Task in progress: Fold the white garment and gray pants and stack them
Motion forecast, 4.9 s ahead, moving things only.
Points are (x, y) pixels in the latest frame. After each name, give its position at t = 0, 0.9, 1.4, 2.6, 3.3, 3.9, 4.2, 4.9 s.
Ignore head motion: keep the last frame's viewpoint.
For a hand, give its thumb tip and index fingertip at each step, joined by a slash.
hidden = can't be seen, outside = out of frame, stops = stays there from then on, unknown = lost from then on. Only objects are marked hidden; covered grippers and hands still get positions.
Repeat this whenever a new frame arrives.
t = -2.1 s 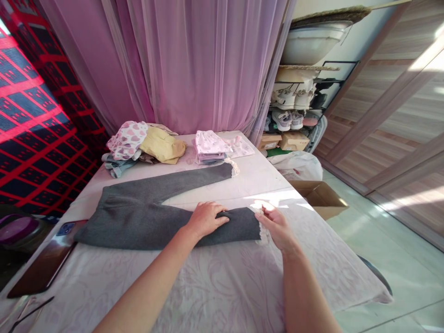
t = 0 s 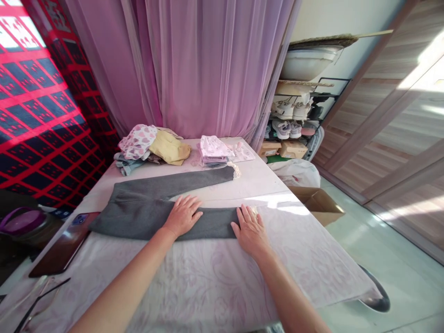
gray pants with lace cuffs: (158, 203) (158, 203) (160, 209) (161, 210) (169, 185) (167, 187) (168, 186) (185, 179)
left hand: (201, 211)/(203, 202) (132, 235)/(131, 229) (102, 232)/(96, 218) (117, 236)/(124, 225) (126, 183)/(130, 182) (131, 181)/(135, 184) (125, 180)/(128, 182) (137, 197)/(146, 195)
right hand: (234, 223)/(237, 209) (236, 233)/(232, 228) (240, 229)/(235, 225) (248, 227)/(241, 223) (230, 168)/(227, 166) (224, 168)/(224, 170) (230, 168)/(230, 167) (245, 179)/(241, 179)

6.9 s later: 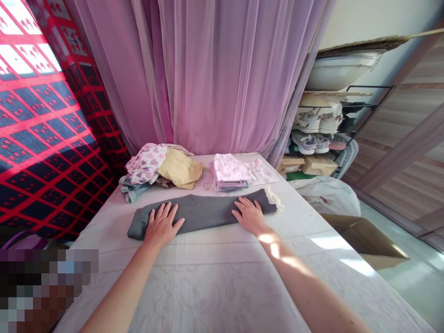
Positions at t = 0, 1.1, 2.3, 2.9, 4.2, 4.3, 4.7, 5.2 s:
left hand: (181, 219)/(176, 206) (179, 221)/(177, 209) (142, 206)/(139, 220) (141, 210)/(140, 212) (142, 208)/(137, 209) (140, 211)/(136, 208) (169, 213)/(170, 206) (176, 218)/(171, 207)
right hand: (235, 209)/(233, 203) (191, 195)/(195, 196) (190, 216)/(191, 206) (190, 216)/(191, 206) (190, 216)/(192, 207) (190, 216)/(192, 206) (190, 216)/(192, 206) (210, 214)/(211, 202)

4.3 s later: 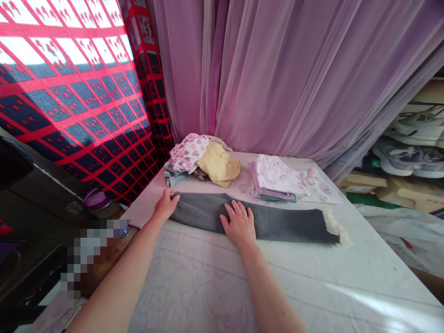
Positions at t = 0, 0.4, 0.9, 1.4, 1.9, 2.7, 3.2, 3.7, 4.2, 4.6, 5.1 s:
gray pants with lace cuffs: (251, 220) (249, 219) (249, 219) (248, 219) (240, 214) (240, 215) (236, 214) (236, 214) (237, 216) (242, 217) (241, 217)
left hand: (177, 196)/(174, 192) (203, 206)/(203, 199) (208, 212)/(204, 199) (207, 212)/(203, 199) (206, 213)/(206, 201) (209, 214)/(205, 201) (209, 214)/(206, 201) (201, 220)/(199, 204) (169, 206)/(166, 204) (183, 205)/(178, 207) (178, 202)/(171, 204)
right hand: (223, 215)/(225, 204) (223, 215)/(225, 204) (244, 219)/(246, 206) (325, 228)/(322, 219) (329, 217)/(329, 215) (334, 227)/(337, 213) (283, 220)/(289, 209) (294, 224)/(302, 214) stops

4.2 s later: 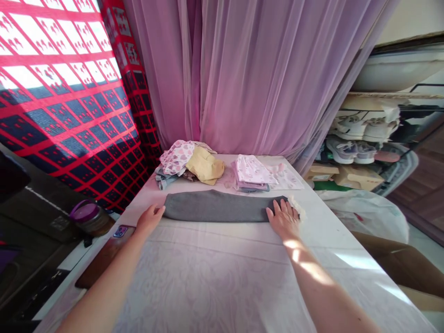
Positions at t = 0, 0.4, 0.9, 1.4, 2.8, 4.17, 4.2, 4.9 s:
left hand: (163, 206)/(160, 205) (176, 204)/(171, 206) (171, 201)/(165, 205) (180, 200)/(179, 189) (197, 211)/(191, 201) (193, 207)/(185, 196) (192, 206)/(184, 196) (196, 205)/(187, 198)

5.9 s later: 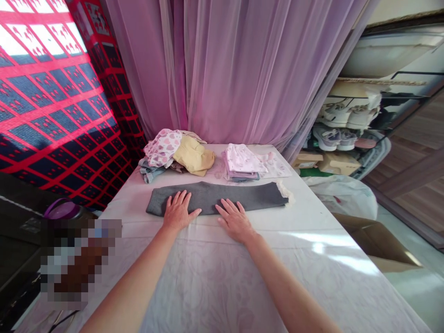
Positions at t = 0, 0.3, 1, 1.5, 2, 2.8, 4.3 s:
left hand: (198, 208)/(190, 194) (198, 208)/(190, 194) (218, 207)/(214, 196) (180, 208)/(177, 197) (174, 208)/(172, 198) stops
right hand: (217, 219)/(214, 207) (245, 213)/(243, 201) (260, 207)/(260, 197) (261, 208)/(261, 198) (261, 208)/(262, 198) (262, 207)/(262, 199) (274, 197)/(280, 197)

